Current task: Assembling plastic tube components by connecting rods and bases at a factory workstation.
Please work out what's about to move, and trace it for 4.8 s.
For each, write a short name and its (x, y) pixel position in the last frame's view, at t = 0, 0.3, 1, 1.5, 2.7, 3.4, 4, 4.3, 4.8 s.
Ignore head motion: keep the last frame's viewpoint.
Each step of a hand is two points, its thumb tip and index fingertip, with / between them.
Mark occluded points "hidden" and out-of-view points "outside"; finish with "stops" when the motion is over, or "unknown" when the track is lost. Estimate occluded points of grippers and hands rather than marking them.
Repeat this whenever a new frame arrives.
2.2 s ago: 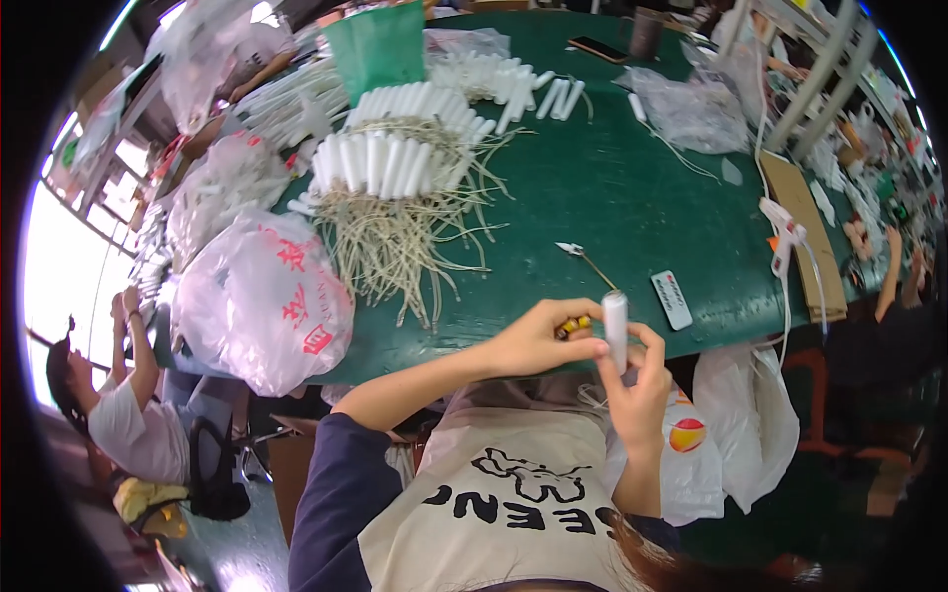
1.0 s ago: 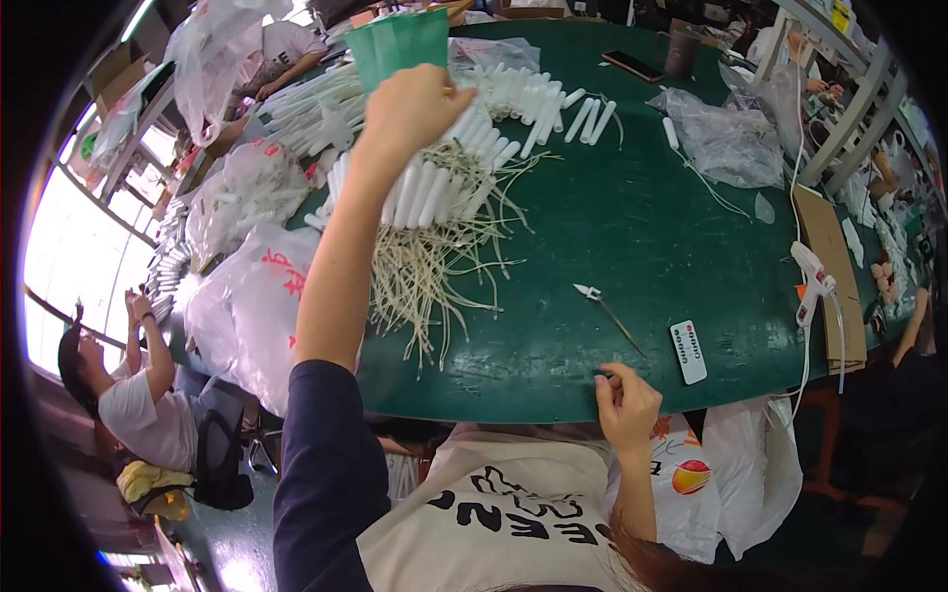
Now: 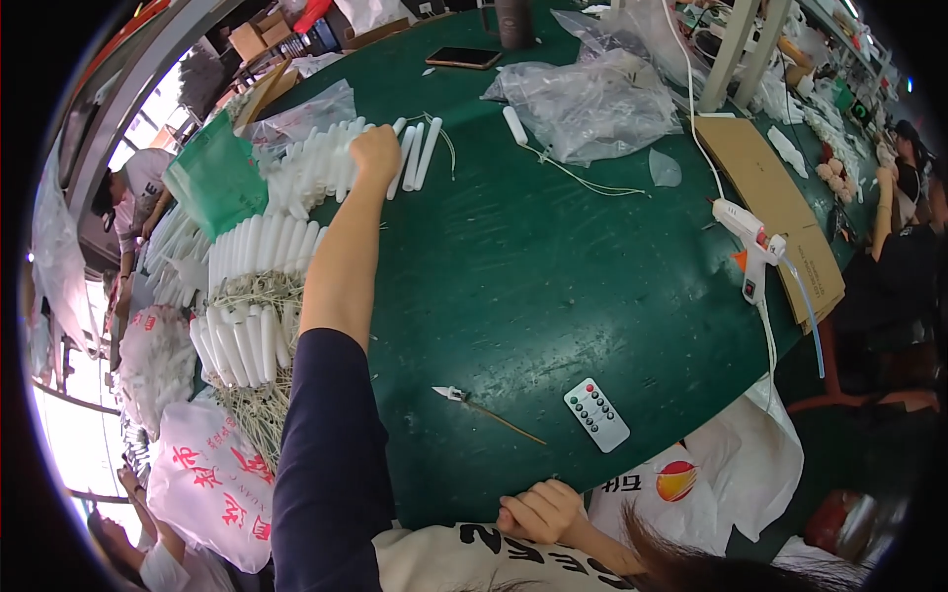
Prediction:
white plastic candle tube with wires: (397, 129) (399, 134) (366, 223) (327, 568) (484, 567) (506, 523) (536, 507) (554, 503) (537, 542)
thin brass rod with white tip: (489, 413) (489, 413) (489, 413) (489, 413) (489, 413) (489, 413) (515, 421) (511, 461) (499, 543)
yellow batteries: hidden hidden hidden (317, 500) hidden (453, 553) (526, 470) (546, 468) hidden
left hand: (386, 141)/(385, 143) (387, 149)/(381, 151) (356, 183)/(332, 194) (351, 507)/(309, 493) (440, 546)/(487, 540) (440, 525)/(506, 510) (506, 411)/(507, 391) (509, 411)/(502, 400) (510, 552)/(527, 522)
right hand: (506, 505)/(509, 502) (504, 501)/(508, 499) (506, 478)/(512, 485) (531, 539)/(590, 504) (518, 540)/(516, 522) (520, 534)/(517, 514) (542, 518)/(536, 501) (554, 517)/(551, 496) (547, 523)/(544, 500)

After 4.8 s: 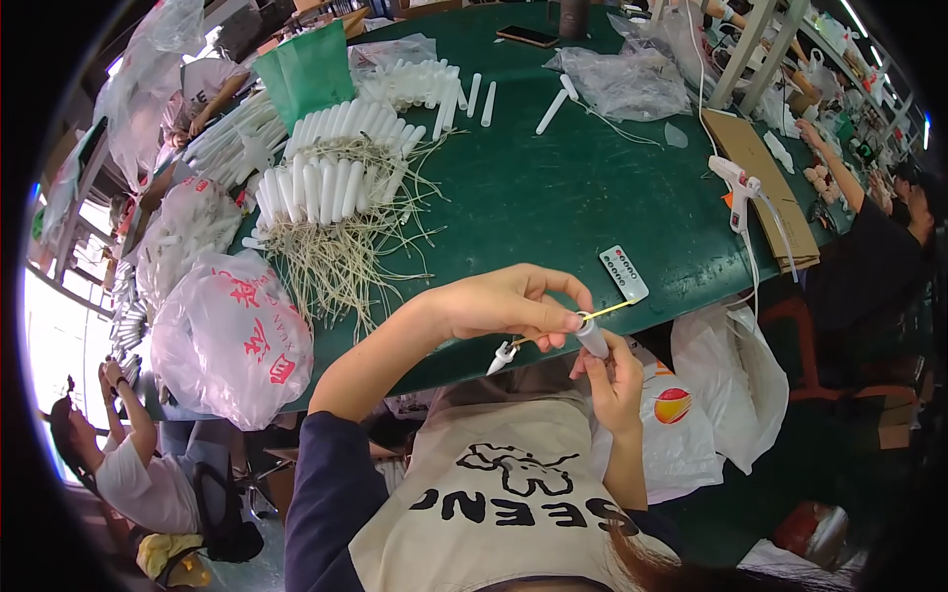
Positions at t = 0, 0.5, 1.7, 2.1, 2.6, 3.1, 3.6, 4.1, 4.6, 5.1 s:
white plastic candle tube with wires: (591, 339) (556, 373) (544, 400) (546, 398) (554, 345) (605, 330) (567, 345) (567, 334) (557, 313) (435, 193)
small remote control: (624, 274) (624, 274) (639, 321) (615, 263) (619, 274) stops
thin brass rod with white tip: (563, 329) (532, 374) (524, 400) (528, 399) (512, 347) (562, 278) (536, 280) stops
yellow batteries: hidden hidden hidden hidden hidden (586, 328) (556, 330) (523, 331) (509, 317) hidden
left hand: (578, 323)/(584, 318) (553, 375)/(564, 382) (546, 405)/(555, 412) (548, 402)/(557, 409) (548, 339)/(562, 345) (553, 282)/(550, 271) (570, 310)/(562, 352) (538, 289)/(541, 333) (542, 329)/(542, 314) (444, 212)/(431, 209)
right hand: (587, 355)/(583, 337) (618, 298)/(628, 287) (639, 305)/(637, 326) (613, 256)/(629, 263) (560, 374)/(558, 343) (605, 339)/(608, 322) (595, 347)/(590, 334) (600, 335)/(596, 326) (553, 334)/(571, 323) (583, 311)/(588, 312)

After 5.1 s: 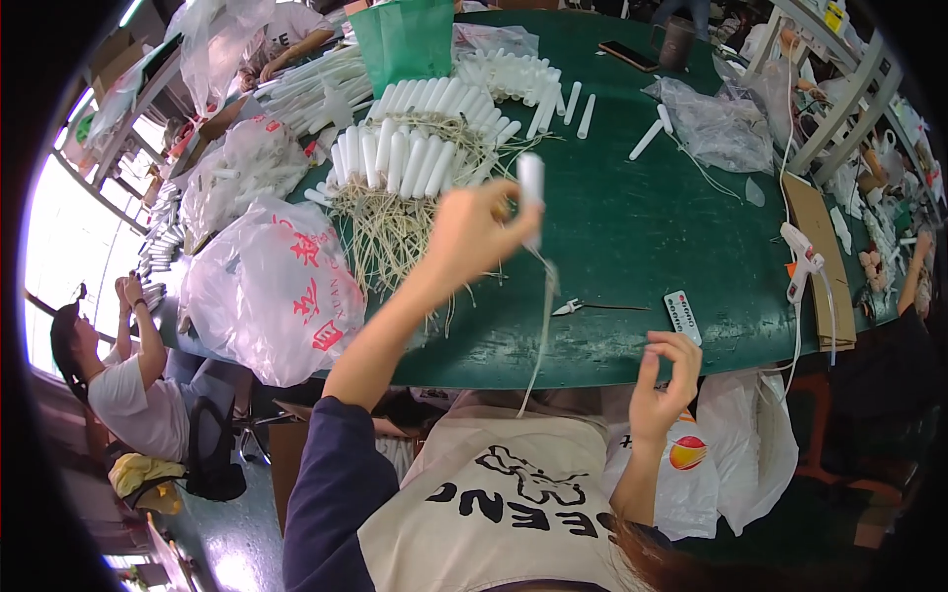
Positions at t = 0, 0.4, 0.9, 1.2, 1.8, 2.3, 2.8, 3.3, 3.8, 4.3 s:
white plastic candle tube with wires: (530, 198) (462, 152) (480, 173) (491, 185) stops
white plastic candle tube with wires: (665, 118) (665, 118) (665, 118) (665, 118) (665, 118) (658, 164) (676, 364) (625, 383) (615, 389) (621, 381)
yellow batteries: hidden hidden hidden hidden hidden (667, 76) (587, 380) (611, 349) (614, 354) (617, 358)
left hand: (535, 219)/(519, 212) (465, 170)/(444, 166) (610, 152)/(596, 141) (648, 149)/(640, 140) (675, 160)/(673, 156) (707, 83)/(709, 88) (615, 412)/(652, 408) (623, 318)/(658, 279) (634, 354)/(693, 317) (649, 328)/(675, 274)
right hand: (646, 349)/(650, 350) (674, 339)/(672, 345) (674, 342)/(674, 344) (666, 349)/(669, 350) (661, 346)/(665, 349) (669, 348)/(662, 348) (686, 349)/(662, 339) (614, 398)/(615, 376) (603, 391)/(618, 366) (608, 390)/(623, 369)

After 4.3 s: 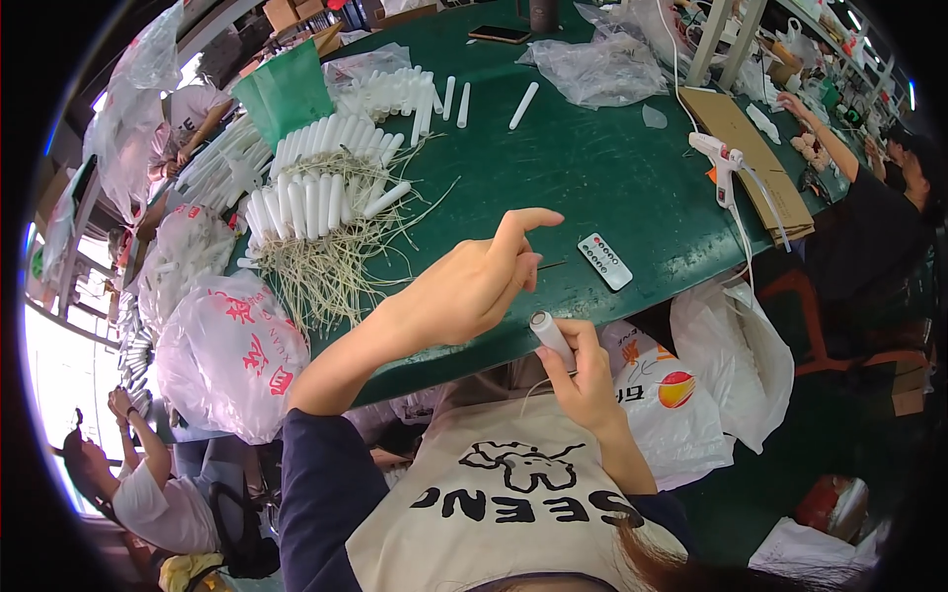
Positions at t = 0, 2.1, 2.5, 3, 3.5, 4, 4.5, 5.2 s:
white plastic candle tube with wires: (552, 339) (568, 327) (556, 327) (540, 339) (537, 351) (541, 367) (538, 368) (547, 365)
small remote control: (604, 262) (604, 262) (604, 262) (598, 257) (624, 283) (617, 285) (614, 294) (613, 222)
thin brass rod with white tip: (550, 265) (515, 324) (531, 324) (520, 338) (522, 351) (527, 369) (521, 367) (533, 365)
left hand: (539, 277)/(551, 217) (552, 300)/(553, 304) (546, 315)/(563, 326) (537, 332)/(548, 340) (532, 350)/(547, 356) (535, 371)/(550, 376) (534, 368)/(549, 376) (546, 363)/(560, 371)
right hand: (541, 351)/(550, 327) (554, 336)/(564, 315) (563, 327)/(575, 307) (588, 266)/(612, 245) (617, 268)/(613, 261) (621, 259)/(609, 281) (612, 268)/(610, 287) (614, 213)/(625, 220)

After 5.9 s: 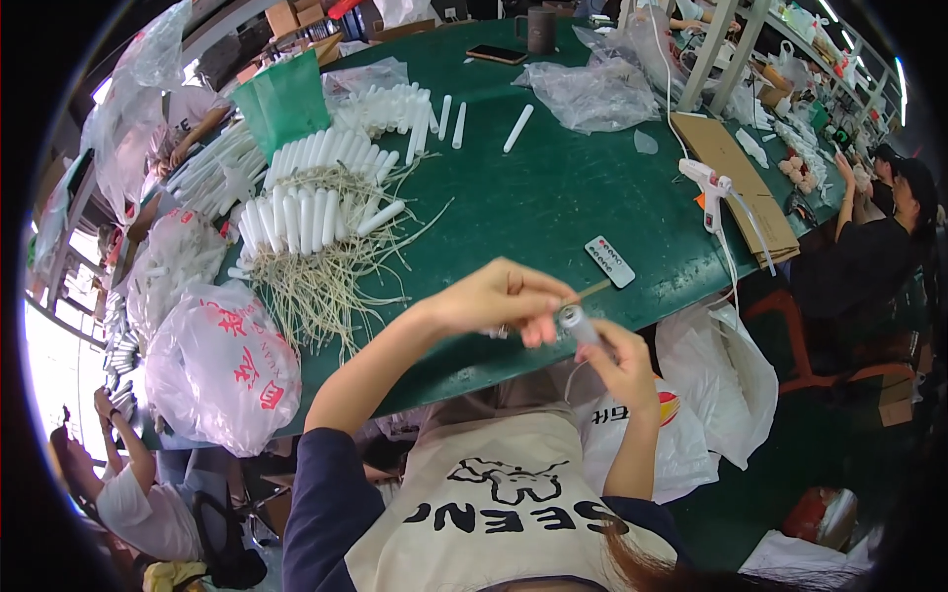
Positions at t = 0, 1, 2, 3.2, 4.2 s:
white plastic candle tube with wires: (579, 329) (563, 329) (481, 297) (352, 207) (352, 207)
thin brass rod with white tip: (554, 308) (534, 277) (534, 277) (534, 277) (464, 290)
left hand: (555, 305)/(569, 306) (565, 294)/(555, 341) (478, 295)/(477, 292) (398, 576)/outside (360, 580)/(390, 590)
right hand: (578, 357)/(573, 335) (588, 332)/(579, 317) (510, 347)/(535, 306) (547, 328)/(551, 324) (479, 296)/(475, 283)

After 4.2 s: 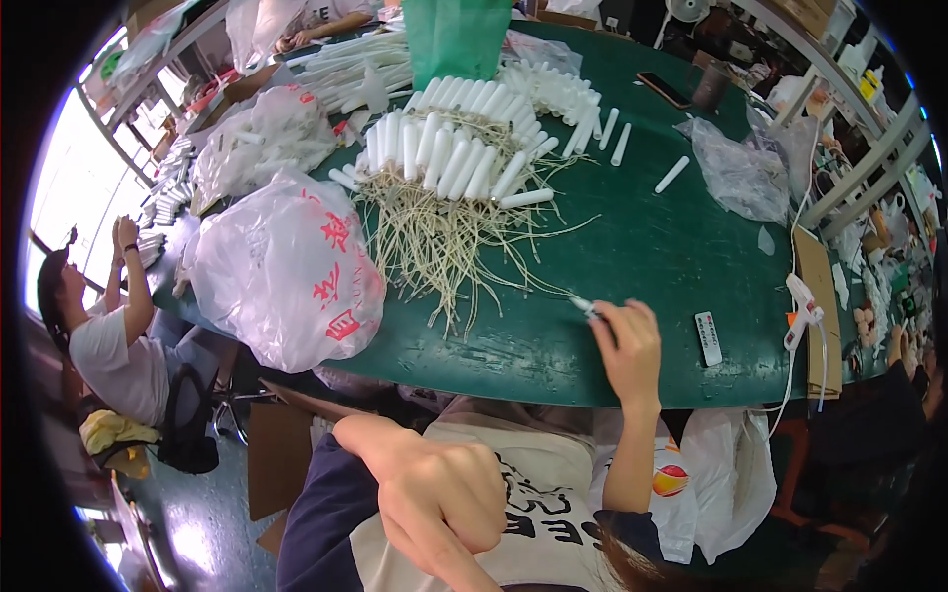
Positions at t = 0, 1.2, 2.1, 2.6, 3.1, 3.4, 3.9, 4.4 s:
small remote control: (708, 337) (706, 334) (703, 327) (701, 325) (701, 320) (673, 307) (592, 308) hidden
thin brass rod with white tip: (592, 311) (513, 286) hidden hidden hidden hidden hidden hidden
left hand: outside (477, 281)/(498, 280) (330, 117)/(328, 112) (343, 145)/(340, 143) (348, 117)/(343, 114) (516, 99)/(506, 80) (553, 321)/(584, 293) (386, 127)/(364, 114)
right hand: (599, 321)/(604, 308) (697, 337)/(724, 333) (698, 331)/(717, 329) (698, 334)/(718, 331) (697, 331)/(719, 327) (661, 325)/(687, 306) (558, 335)/(610, 279) (640, 335)/(662, 306)

